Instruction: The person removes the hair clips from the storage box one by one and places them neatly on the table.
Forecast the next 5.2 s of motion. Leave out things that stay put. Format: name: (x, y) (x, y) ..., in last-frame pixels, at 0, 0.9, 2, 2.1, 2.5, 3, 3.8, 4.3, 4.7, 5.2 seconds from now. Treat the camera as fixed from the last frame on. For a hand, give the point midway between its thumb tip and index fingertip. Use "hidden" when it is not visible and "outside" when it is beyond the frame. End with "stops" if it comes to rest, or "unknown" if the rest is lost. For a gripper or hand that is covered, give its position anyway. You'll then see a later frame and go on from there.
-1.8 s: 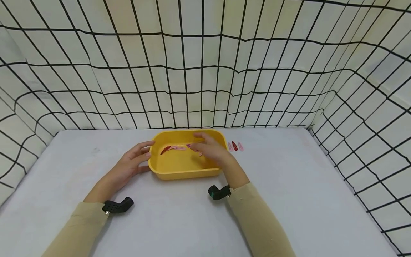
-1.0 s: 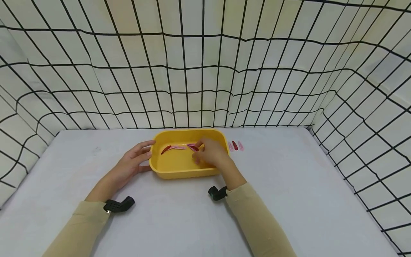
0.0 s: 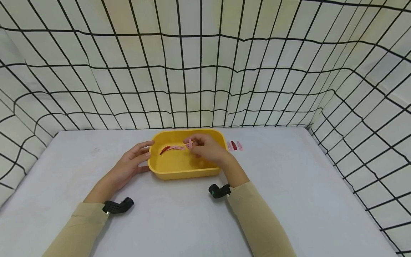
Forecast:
light pink hair clip: (190, 143) (190, 138) (227, 131) (230, 130) (233, 129) (239, 129) (244, 133) (246, 136) (244, 141) (244, 144)
right hand: (180, 147) (180, 138) (218, 129) (220, 129) (224, 127) (229, 126) (236, 130) (238, 133) (237, 140) (235, 141)

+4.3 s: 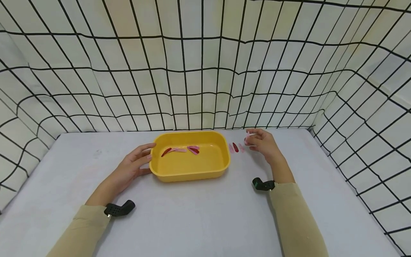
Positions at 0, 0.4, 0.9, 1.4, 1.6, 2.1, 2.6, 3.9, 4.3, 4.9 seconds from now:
light pink hair clip: (247, 138) (246, 143) (245, 145) (245, 146) (245, 147) hidden hidden (244, 147) stops
bright pink hair clip: (194, 147) (194, 147) (194, 147) (194, 147) (194, 147) (194, 147) (194, 147) hidden hidden (189, 154)
right hand: (239, 135) (238, 141) (237, 143) (238, 144) (238, 144) (228, 137) (217, 138) (181, 141) (182, 144) (181, 154)

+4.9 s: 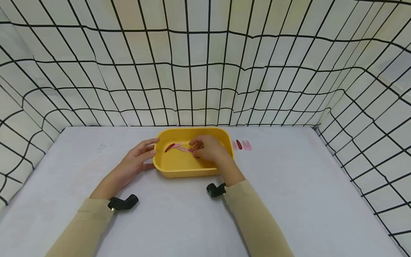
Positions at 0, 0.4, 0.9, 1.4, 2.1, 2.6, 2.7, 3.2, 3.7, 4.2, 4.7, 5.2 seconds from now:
bright pink hair clip: (192, 151) (192, 152) (190, 147) (190, 139) (197, 134) (221, 138) (226, 139) (229, 135) (233, 134) (242, 131) (249, 129) (250, 132)
right hand: (184, 150) (185, 153) (182, 147) (182, 140) (187, 131) (211, 134) (215, 133) (220, 129) (224, 128) (233, 125) (238, 125) (241, 127)

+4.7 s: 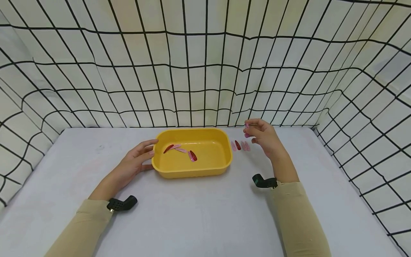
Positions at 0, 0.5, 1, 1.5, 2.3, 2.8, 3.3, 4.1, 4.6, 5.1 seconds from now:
bright pink hair clip: (247, 130) (248, 132) (251, 135) (252, 140) (253, 145) stops
right hand: (236, 126) (239, 127) (242, 130) (243, 135) (244, 140) (245, 141) (243, 137) (216, 128) (195, 123) (184, 136)

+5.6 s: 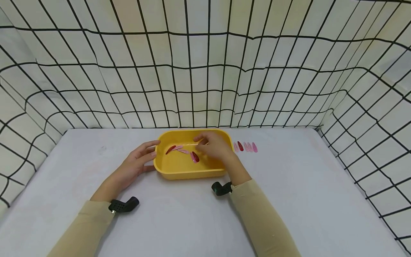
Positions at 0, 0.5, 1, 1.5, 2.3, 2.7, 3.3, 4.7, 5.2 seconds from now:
dark red hair clip: (196, 156) (195, 154) (195, 155) (195, 154) (195, 142) (215, 133) (238, 130) (250, 126) (257, 127)
right hand: (188, 145) (186, 155) (188, 156) (187, 156) (186, 140) (206, 133) (229, 130) (242, 125) (248, 126)

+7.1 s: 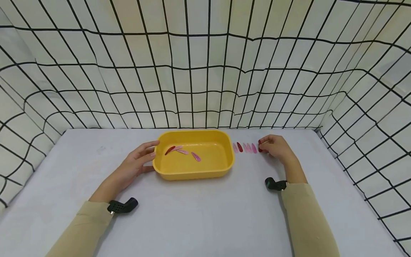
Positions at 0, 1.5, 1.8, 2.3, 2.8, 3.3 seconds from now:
right hand: (251, 144) (226, 136) (207, 139) (184, 131) (183, 142) (185, 149)

